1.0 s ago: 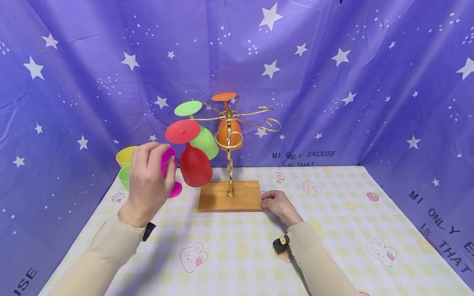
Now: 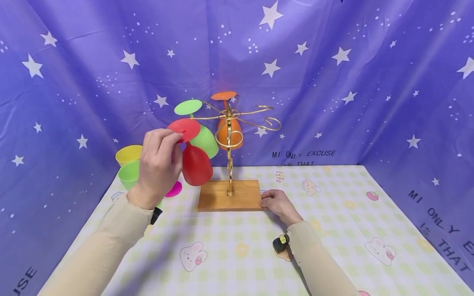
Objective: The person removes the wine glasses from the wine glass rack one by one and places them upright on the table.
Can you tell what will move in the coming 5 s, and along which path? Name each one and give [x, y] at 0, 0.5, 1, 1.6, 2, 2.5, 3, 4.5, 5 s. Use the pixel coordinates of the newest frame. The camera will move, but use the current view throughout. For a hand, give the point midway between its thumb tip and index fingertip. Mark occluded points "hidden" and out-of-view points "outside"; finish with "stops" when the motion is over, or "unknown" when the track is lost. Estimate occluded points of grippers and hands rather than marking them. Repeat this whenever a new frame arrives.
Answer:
red plastic wine glass: [194, 156] [194, 156] [193, 157] [193, 158] [191, 159] [191, 157] [191, 153] [205, 160] [206, 166]
left hand: [184, 138] [186, 137] [187, 137] [186, 134] [185, 129] [183, 126] [185, 123] [202, 123] [202, 132]

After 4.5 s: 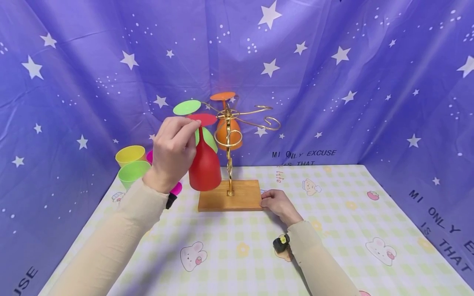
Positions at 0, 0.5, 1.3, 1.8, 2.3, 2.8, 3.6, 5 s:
red plastic wine glass: [204, 160] [205, 166] [206, 176] [207, 188] [214, 194] [220, 198] [222, 200] [226, 185]
left hand: [201, 123] [200, 132] [194, 148] [190, 160] [192, 166] [198, 170] [194, 172] [192, 175]

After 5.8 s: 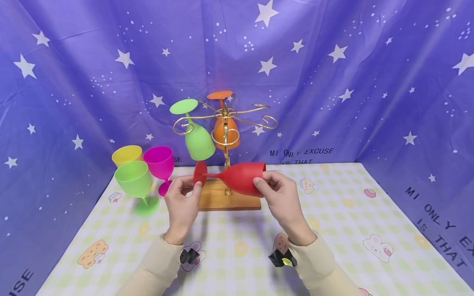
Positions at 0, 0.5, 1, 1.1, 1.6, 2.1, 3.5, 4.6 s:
red plastic wine glass: [236, 178] [247, 172] [258, 168] [259, 167] [266, 166] [273, 166] [281, 151] [284, 155]
left hand: [203, 182] [209, 183] [210, 189] [211, 192] [206, 196] [204, 199] [205, 203] [205, 203]
right hand: [261, 181] [273, 174] [283, 170] [285, 170] [292, 167] [294, 166] [292, 149] [290, 150]

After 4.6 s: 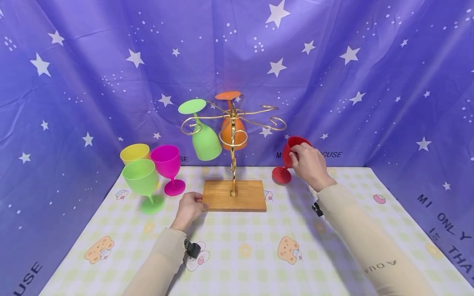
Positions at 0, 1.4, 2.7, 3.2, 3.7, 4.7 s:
right hand: [298, 152] [292, 153] [288, 165] [282, 177] [278, 184] [271, 198]

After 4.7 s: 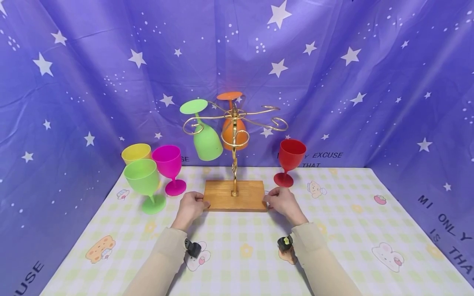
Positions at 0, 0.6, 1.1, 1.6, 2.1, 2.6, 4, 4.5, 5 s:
left hand: [211, 202] [211, 199] [212, 191] [205, 173] [194, 146] [186, 118] [194, 113] stops

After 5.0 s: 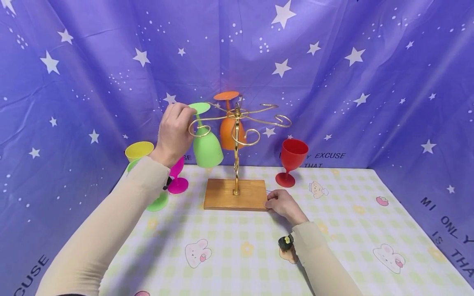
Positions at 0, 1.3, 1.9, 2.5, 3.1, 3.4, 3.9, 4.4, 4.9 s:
green plastic wine glass: [207, 142] [204, 149] [204, 150] [200, 149] [200, 143] [204, 141] [208, 142] [210, 146] [210, 151]

